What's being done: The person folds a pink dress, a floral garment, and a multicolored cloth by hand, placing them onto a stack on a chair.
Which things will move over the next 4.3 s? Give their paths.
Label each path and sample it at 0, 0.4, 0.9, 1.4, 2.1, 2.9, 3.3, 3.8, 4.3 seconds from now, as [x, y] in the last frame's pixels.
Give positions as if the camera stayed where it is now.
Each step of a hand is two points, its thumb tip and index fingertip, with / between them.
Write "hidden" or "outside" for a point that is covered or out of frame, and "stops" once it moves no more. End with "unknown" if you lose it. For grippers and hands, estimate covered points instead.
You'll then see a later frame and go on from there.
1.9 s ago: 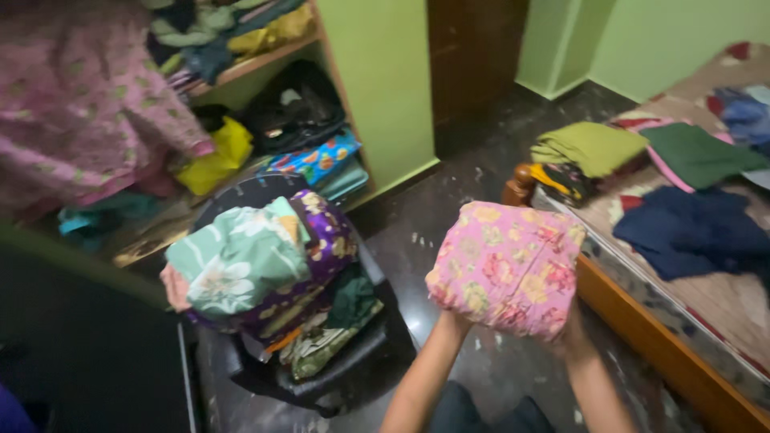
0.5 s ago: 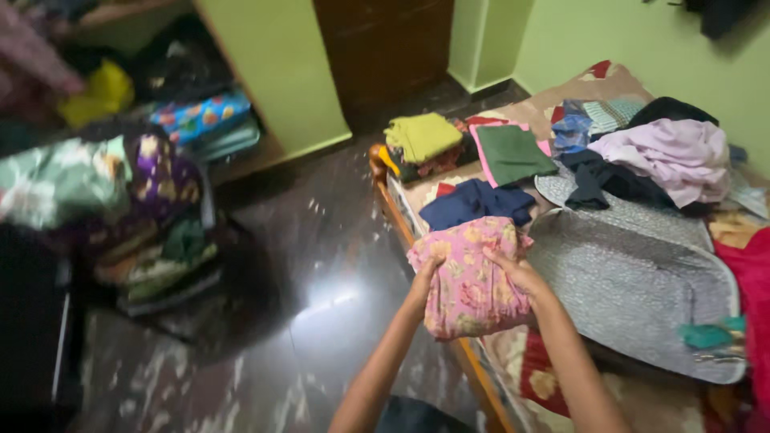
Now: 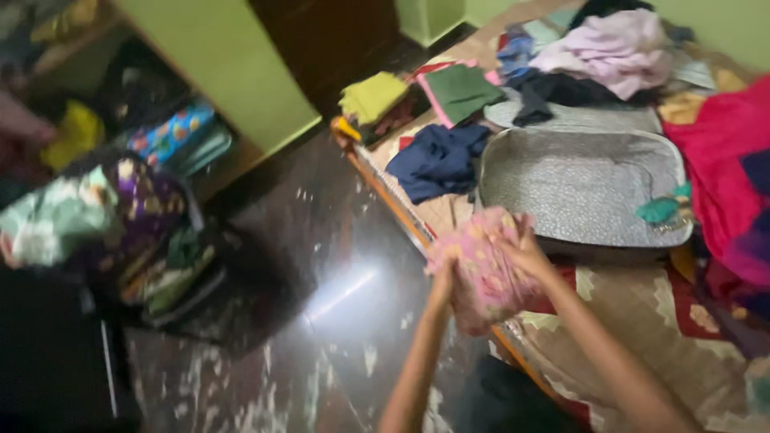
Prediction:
folded pink floral garment: [485, 269] [536, 313] [572, 301] [576, 291] [576, 291] hidden hidden hidden hidden
sheer pink and navy scarf: [753, 241] [753, 241] [753, 241] outside [746, 384] [293, 369] [258, 328] [156, 300] [4, 306]
left hand: [451, 255]/[457, 251] [498, 292]/[507, 288] [594, 345]/[594, 335] [586, 314]/[580, 315] [476, 258]/[466, 256] [194, 316]/[147, 342] [238, 270]/[202, 276] [35, 296]/[42, 282] outside
right hand: [491, 237]/[516, 218] [550, 279]/[587, 269] [577, 342]/[575, 309] [722, 279]/[724, 277] [461, 330]/[441, 321] [234, 292]/[209, 266] [171, 271]/[146, 253] [98, 278]/[72, 256] [93, 267]/[101, 271]

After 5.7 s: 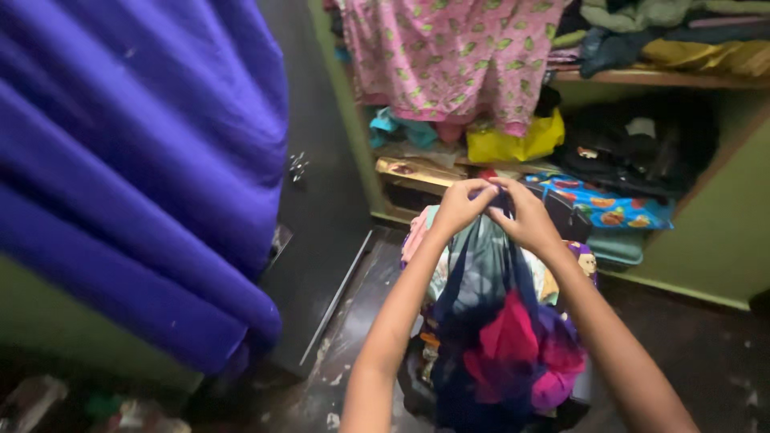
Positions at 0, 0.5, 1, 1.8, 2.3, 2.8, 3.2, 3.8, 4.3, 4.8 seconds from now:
sheer pink and navy scarf: [499, 337] [510, 314] [522, 304] [541, 302] [534, 330] [574, 299] [584, 308] [599, 349] [598, 312] [588, 317]
left hand: [493, 190]/[492, 190] [503, 198]/[508, 192] [457, 141]/[459, 135] [436, 165]/[435, 169] [508, 229]/[504, 205] [503, 250]/[531, 263] [465, 254]/[467, 258] [622, 245]/[604, 201] [526, 202]/[526, 209] [571, 214]/[562, 214]
right hand: [496, 210]/[498, 185] [547, 195]/[542, 183] [611, 238]/[611, 238] [622, 170]/[623, 164] [556, 192]/[540, 179] [663, 109]/[645, 94] outside [635, 227]/[625, 204] [657, 202]/[650, 196] [582, 215]/[578, 206]

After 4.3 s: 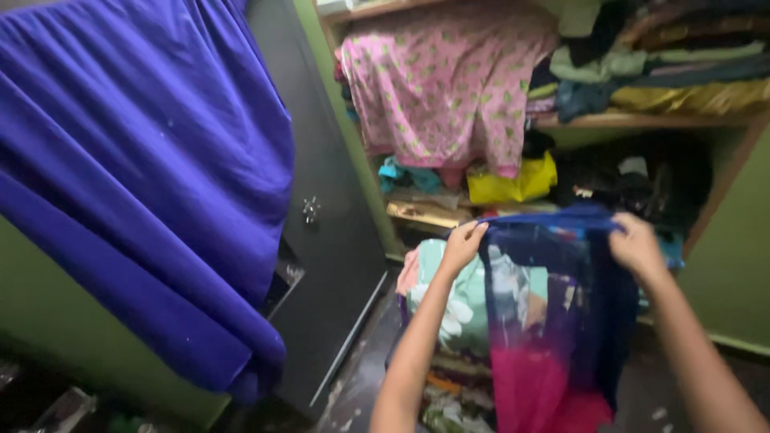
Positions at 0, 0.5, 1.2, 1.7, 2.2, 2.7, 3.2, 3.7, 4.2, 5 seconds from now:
sheer pink and navy scarf: [556, 331] [539, 332] [543, 341] [547, 356] [557, 356] [553, 357] [545, 344] [561, 288] [520, 288] [473, 326]
left hand: [486, 228]/[489, 235] [517, 236]/[513, 237] [506, 235]/[501, 245] [542, 243]/[539, 237] [555, 282]/[544, 265] [516, 249]/[518, 250] [535, 279]/[532, 280] [490, 341]/[495, 344] [375, 160]/[378, 161] [373, 213]/[377, 216]
right hand: [602, 227]/[597, 222] [527, 237]/[527, 230] [548, 234]/[558, 230] [544, 252]/[545, 245] [565, 220]/[566, 220] [566, 221]/[564, 214] [544, 183]/[544, 180] [640, 52]/[645, 60] [641, 154]/[640, 155] [513, 256]/[512, 244]

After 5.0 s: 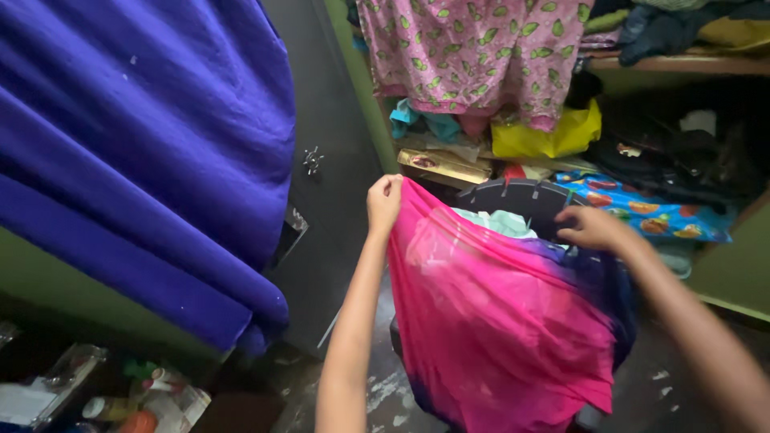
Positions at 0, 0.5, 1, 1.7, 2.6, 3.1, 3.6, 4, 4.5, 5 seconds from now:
sheer pink and navy scarf: [505, 313] [489, 307] [505, 283] [510, 305] [523, 343] [528, 321] [521, 322] [533, 323] [534, 313] [499, 268]
left hand: [398, 177]/[403, 180] [405, 179]/[409, 183] [432, 179]/[428, 190] [464, 189]/[463, 199] [494, 225]/[496, 238] [473, 250]/[469, 257] [486, 217]/[489, 205] [492, 261]/[489, 249] [464, 304]/[470, 302] [339, 176]/[348, 175]
right hand: [560, 234]/[559, 219] [473, 231]/[472, 229] [562, 99]/[575, 106] [486, 175]/[491, 180] [511, 190]/[516, 198] [551, 145]/[557, 152] [516, 142]/[523, 138] [544, 121]/[550, 123] [577, 102]/[581, 109] [635, 85]/[642, 93]

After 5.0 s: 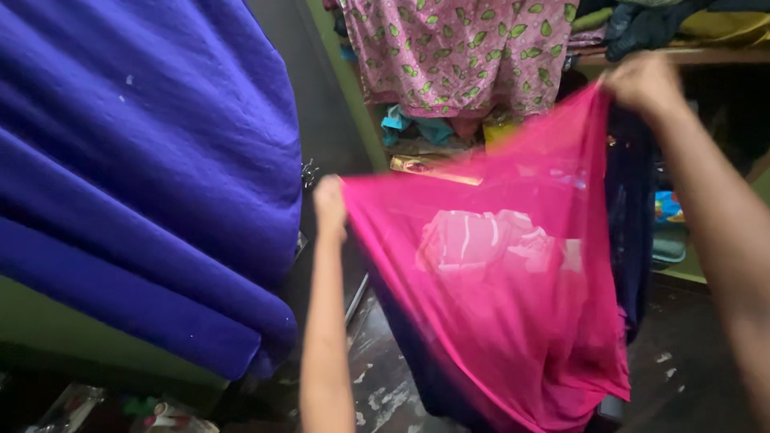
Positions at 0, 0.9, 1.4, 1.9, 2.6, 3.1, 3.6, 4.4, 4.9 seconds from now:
sheer pink and navy scarf: [505, 265] [520, 316] [528, 302] [533, 254] [520, 315] [518, 318] [528, 323] stops
left hand: [339, 185]/[347, 183] [520, 196]/[512, 195] [464, 235]/[461, 242] [379, 252]/[386, 254] [445, 237]/[449, 242] [446, 237]/[444, 243] [442, 223]/[444, 224] [428, 236]/[424, 240] [418, 242]/[413, 240]
right hand: [619, 81]/[625, 88] [526, 200]/[521, 197] [588, 114]/[582, 112] outside [455, 250]/[447, 248] [472, 214]/[473, 209] [452, 254]/[450, 251] [454, 259]/[454, 258] [452, 263]/[462, 265]

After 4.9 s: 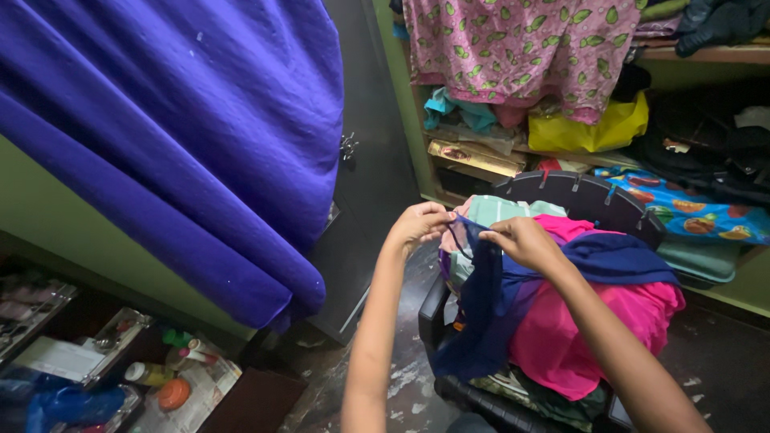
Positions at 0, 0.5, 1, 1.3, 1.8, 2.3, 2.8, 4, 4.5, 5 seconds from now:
sheer pink and navy scarf: [556, 303] [554, 304] [554, 303] [555, 302] [560, 310] [581, 303] [585, 316] [619, 342] [628, 335] [635, 340]
left hand: [452, 215]/[448, 213] [444, 235]/[448, 231] [446, 213]/[449, 216] [447, 216]/[447, 220] [500, 255]/[496, 267] [623, 301]/[632, 310] [657, 320]/[668, 326] [680, 329]/[681, 297] [696, 368]/[693, 357] [707, 368]/[708, 351]
right hand: [484, 238]/[494, 242] [484, 243]/[485, 243] [471, 255]/[486, 257] [482, 262]/[492, 246] [611, 240]/[612, 228] [639, 297]/[636, 295] [687, 328]/[682, 314] [769, 317]/[761, 311] outside outside

